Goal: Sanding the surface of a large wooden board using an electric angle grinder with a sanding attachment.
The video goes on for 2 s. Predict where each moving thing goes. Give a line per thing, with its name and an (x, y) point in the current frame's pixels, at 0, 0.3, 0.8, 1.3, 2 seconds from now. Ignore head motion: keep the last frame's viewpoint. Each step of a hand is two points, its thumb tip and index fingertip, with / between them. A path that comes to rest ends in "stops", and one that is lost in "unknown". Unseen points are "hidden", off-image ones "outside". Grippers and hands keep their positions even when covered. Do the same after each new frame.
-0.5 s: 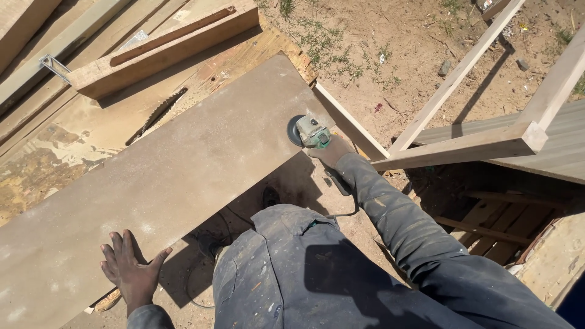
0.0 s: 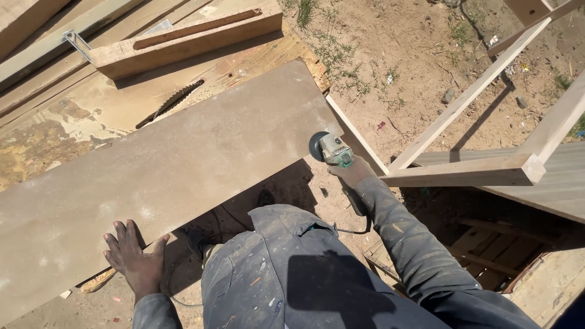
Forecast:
green and silver angle grinder: (335, 151) (337, 145) (325, 154) (226, 194) (214, 213)
left hand: (167, 236)/(129, 221) (167, 236)/(130, 222) (159, 262)/(124, 260) (164, 324)/outside (9, 316)/(7, 280)
right hand: (330, 169)/(337, 170) (331, 164)/(338, 165) (311, 177)/(331, 170) (220, 225)/(244, 206) (212, 235)/(229, 231)

